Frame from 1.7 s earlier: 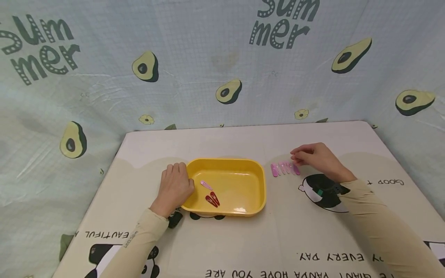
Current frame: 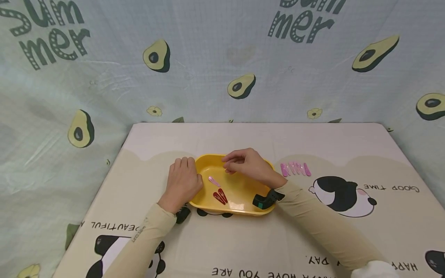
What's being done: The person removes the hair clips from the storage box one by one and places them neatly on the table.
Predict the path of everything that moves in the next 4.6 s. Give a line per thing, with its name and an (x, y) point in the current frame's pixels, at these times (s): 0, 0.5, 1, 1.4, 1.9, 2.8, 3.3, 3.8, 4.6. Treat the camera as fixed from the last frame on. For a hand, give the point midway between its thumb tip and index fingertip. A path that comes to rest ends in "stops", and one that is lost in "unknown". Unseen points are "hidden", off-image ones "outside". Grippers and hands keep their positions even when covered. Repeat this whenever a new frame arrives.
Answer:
red snap hair clip: (222, 195) (222, 195) (222, 195) (222, 195) (222, 195) (224, 195) (224, 192) (225, 193) (224, 186)
right hand: (222, 164) (219, 174) (219, 181) (220, 186) (217, 191) (219, 194) (218, 192) (219, 193) (218, 184)

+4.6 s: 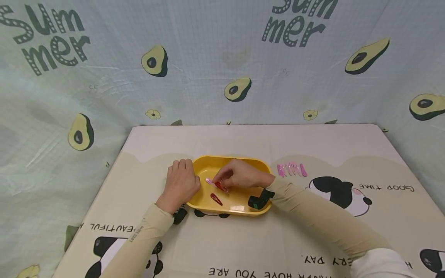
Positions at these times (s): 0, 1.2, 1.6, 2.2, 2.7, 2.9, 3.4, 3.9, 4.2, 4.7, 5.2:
red snap hair clip: (221, 187) (232, 173) (238, 170) (254, 163) (271, 158) (278, 158) (292, 159) (303, 164) (307, 165) stops
right hand: (215, 185) (225, 169) (232, 166) (249, 159) (266, 154) (274, 153) (288, 154) (299, 159) (304, 160) (306, 162) (306, 163)

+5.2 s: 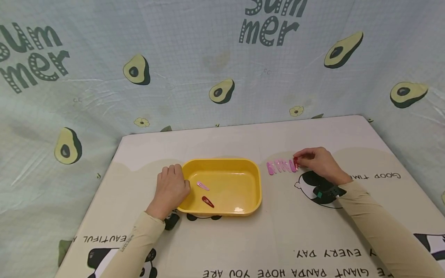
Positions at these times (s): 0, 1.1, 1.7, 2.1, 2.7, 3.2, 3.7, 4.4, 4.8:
right hand: (293, 159) (295, 157) (269, 151) (242, 152) (213, 158) (195, 168) (192, 177) (194, 186) (194, 189)

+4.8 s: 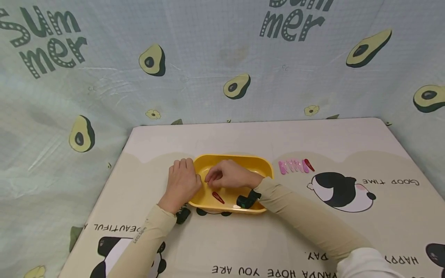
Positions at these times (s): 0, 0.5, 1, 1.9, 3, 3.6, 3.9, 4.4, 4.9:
red snap hair clip: (218, 198) (218, 198) (218, 198) (217, 197) (215, 195) (213, 188) (215, 183) (219, 177) (229, 169)
right hand: (206, 185) (208, 189) (212, 193) (212, 197) (211, 195) (210, 187) (210, 181) (215, 175) (224, 168)

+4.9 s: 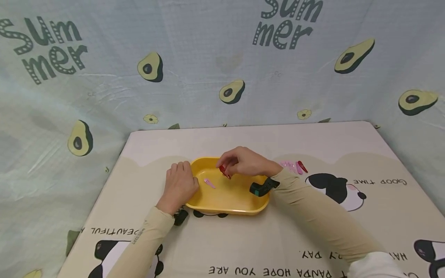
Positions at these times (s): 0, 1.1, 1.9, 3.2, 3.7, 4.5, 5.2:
red snap hair clip: (225, 171) (263, 159) (284, 161) (308, 162) stops
right hand: (220, 170) (257, 156) (279, 157) (303, 158) stops

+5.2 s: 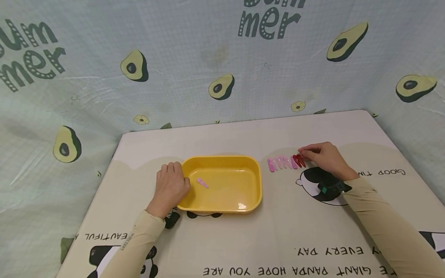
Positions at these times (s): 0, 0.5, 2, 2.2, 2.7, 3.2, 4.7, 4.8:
right hand: (298, 151) (299, 152) (221, 151) (212, 154) (194, 162) (191, 171) (195, 180) (196, 180)

